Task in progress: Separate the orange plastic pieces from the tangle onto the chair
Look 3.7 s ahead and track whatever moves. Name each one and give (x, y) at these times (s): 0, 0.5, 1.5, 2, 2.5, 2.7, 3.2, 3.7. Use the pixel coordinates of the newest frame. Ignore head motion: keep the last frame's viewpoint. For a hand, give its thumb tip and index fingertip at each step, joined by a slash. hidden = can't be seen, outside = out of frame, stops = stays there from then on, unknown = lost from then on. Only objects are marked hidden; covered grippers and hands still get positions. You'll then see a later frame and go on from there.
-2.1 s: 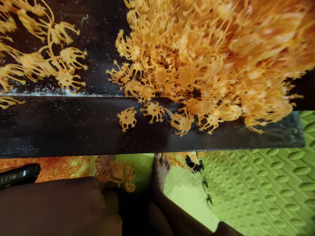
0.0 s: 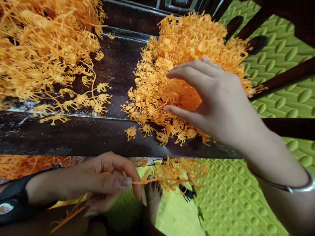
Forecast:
bare orange plastic stem: (138, 182) (135, 179) (136, 188) (138, 208) (131, 216) (132, 207) (134, 188) (119, 219)
left hand: (132, 178)/(139, 200) (131, 174)/(135, 197) (131, 188)/(135, 208) (129, 208)/(132, 235) (112, 216)/outside (119, 217)/(124, 230) (125, 188)/(117, 221) (118, 225)/(109, 235)
right hand: (167, 106)/(163, 85) (171, 132)/(150, 127) (169, 157)/(147, 134) (170, 199)/(181, 213) unknown

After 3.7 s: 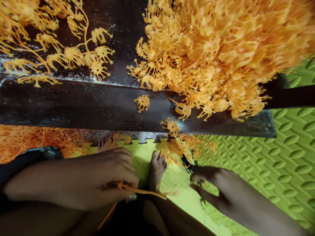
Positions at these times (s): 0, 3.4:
bare orange plastic stem: (134, 191) (147, 188)
left hand: (134, 196)/(125, 203) (140, 180)/(118, 183)
right hand: (198, 180)/(195, 184) (169, 195)/(160, 192)

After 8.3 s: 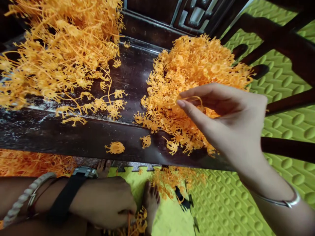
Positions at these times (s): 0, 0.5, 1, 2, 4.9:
branched orange plastic sprig with pieces: (137, 223) (119, 221) (104, 202) (125, 217) (141, 234)
small bunch of orange plastic pieces: (190, 103) (192, 92) (215, 82) (168, 161) hidden
orange pronged plastic piece: (116, 147) (116, 147) (125, 140) (133, 134) (133, 134)
left hand: (127, 216)/(122, 222) (126, 203)/(109, 207) (109, 181)/(104, 180) (148, 185)/(147, 175) (159, 208)/(131, 234)
right hand: (183, 104)/(183, 101) (194, 101)/(205, 94) (204, 93)/(215, 87) (148, 193)/(157, 183) (166, 231)/outside

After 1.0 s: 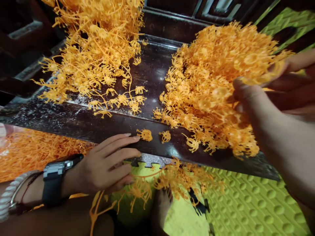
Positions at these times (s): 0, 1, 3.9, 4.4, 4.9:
branched orange plastic sprig with pieces: (129, 189) (156, 202) (164, 223) outside (167, 228)
small bunch of orange plastic pieces: (256, 73) (200, 154) hidden hidden hidden
orange pronged plastic piece: (145, 135) (154, 129) stops
left hand: (133, 171)/(127, 169) (176, 176)/(172, 168) (183, 202)/(156, 221) (180, 220)/(147, 226) (180, 198)/(160, 213)
right hand: (240, 87)/(256, 80) (181, 182)/(187, 175) (188, 226)/outside outside outside

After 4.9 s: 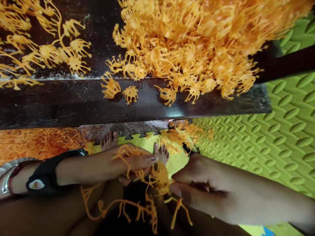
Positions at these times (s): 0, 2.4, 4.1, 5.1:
branched orange plastic sprig with pieces: (145, 187) (128, 172) (126, 153) (117, 189)
left hand: (158, 156)/(138, 176) (155, 153)/(141, 175) (141, 128)/(143, 148) (131, 184)/(106, 194)
right hand: (176, 200)/(210, 200) (135, 162)/(127, 154) (164, 135)/(154, 132) (206, 158)/(218, 176)

